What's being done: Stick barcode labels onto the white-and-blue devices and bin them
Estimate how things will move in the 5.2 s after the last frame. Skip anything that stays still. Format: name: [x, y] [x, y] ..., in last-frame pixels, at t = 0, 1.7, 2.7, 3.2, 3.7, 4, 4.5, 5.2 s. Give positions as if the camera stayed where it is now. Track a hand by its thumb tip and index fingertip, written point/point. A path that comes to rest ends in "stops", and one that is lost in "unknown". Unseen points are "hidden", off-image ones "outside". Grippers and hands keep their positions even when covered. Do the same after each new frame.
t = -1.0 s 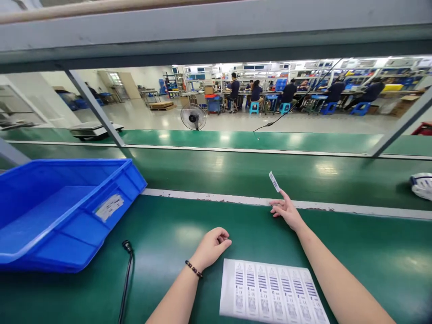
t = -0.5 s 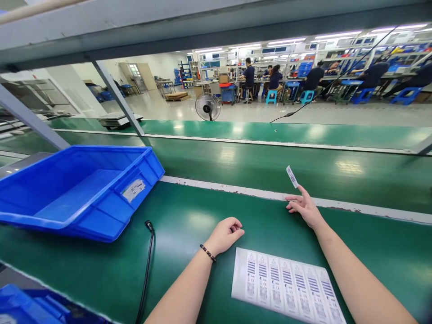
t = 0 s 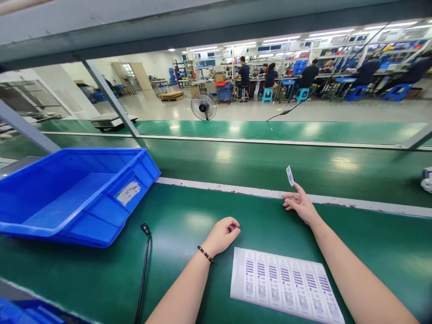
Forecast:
white-and-blue corded device: [427, 180] [375, 179] outside outside outside outside stops
barcode label: [290, 176] [369, 171] [208, 233] [210, 254] [213, 274] [215, 285] [216, 288] [213, 291]
left hand: [238, 230]/[239, 230] [235, 220]/[233, 224] [163, 297]/[168, 249] [211, 317]/[194, 276] [208, 323]/[185, 285] outside/[186, 290] stops
right hand: [285, 199]/[293, 182] [372, 174]/[419, 187] [227, 250]/[223, 224] unknown

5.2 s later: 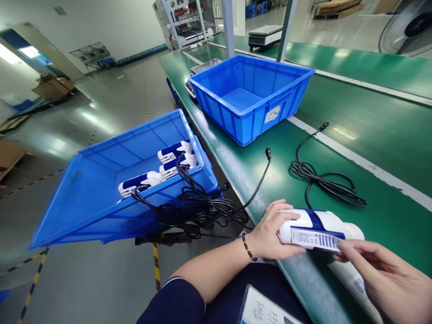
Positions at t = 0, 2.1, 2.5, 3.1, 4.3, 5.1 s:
left hand: [309, 259]/[301, 219] [303, 258]/[298, 216] [303, 257]/[299, 216] [305, 258]/[299, 217] [299, 237]/[298, 218] [297, 254]/[296, 215]
right hand: [340, 245]/[345, 246] [344, 249]/[346, 247] [341, 250]/[343, 248] [337, 244]/[341, 242] [338, 245]/[340, 245] [345, 260]/[339, 251]

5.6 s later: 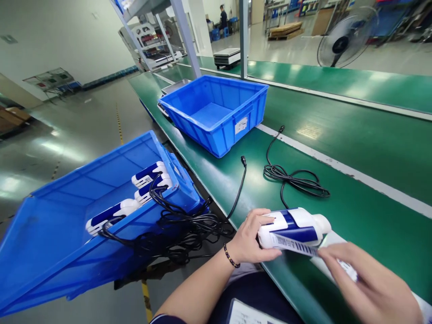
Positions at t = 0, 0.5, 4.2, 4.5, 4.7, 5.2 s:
left hand: [279, 256]/[274, 220] [280, 257]/[273, 219] [279, 243]/[275, 221] stops
right hand: [329, 259]/[327, 254] [320, 251]/[319, 252] [318, 241]/[320, 237] unknown

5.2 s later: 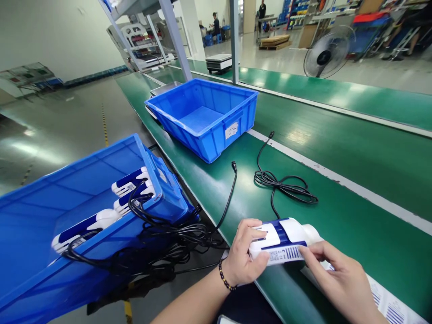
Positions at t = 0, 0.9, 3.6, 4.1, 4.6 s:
white-and-blue corded device: [283, 239] hidden [89, 204] hidden hidden
right hand: [302, 251]/[306, 261] [229, 274]/[231, 229] unknown

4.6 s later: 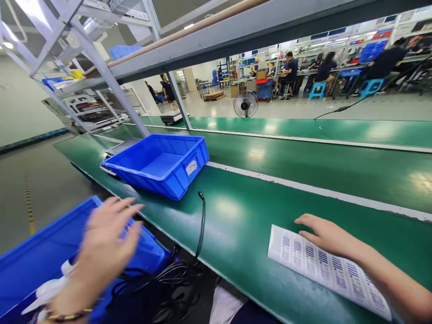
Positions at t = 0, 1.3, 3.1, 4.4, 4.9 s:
white-and-blue corded device: hidden outside outside [265, 228] [261, 255]
barcode label: hidden hidden hidden [245, 173] [257, 186]
left hand: [139, 227]/[142, 213] [275, 226]/[269, 237] [282, 228]/[270, 200] [257, 253]/[254, 211] [252, 273]/[248, 241]
right hand: [300, 230]/[294, 224] [281, 229]/[281, 232] [391, 148]/[396, 118] [257, 193]/[255, 170] unknown

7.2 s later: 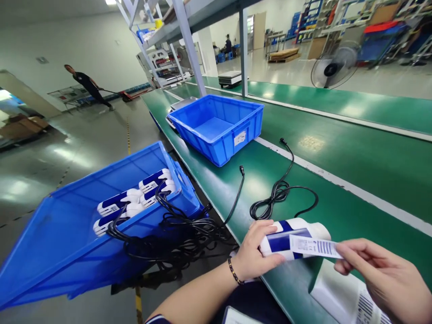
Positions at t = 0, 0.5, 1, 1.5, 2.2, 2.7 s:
barcode label: [315, 247] [301, 257] hidden hidden [298, 253] [298, 254]
left hand: [284, 263]/[276, 230] [289, 270]/[281, 236] [287, 269]/[281, 236] [288, 272]/[282, 236] [281, 249]/[282, 238] [286, 272]/[282, 237]
right hand: [340, 250]/[338, 255] [319, 257]/[322, 262] unknown

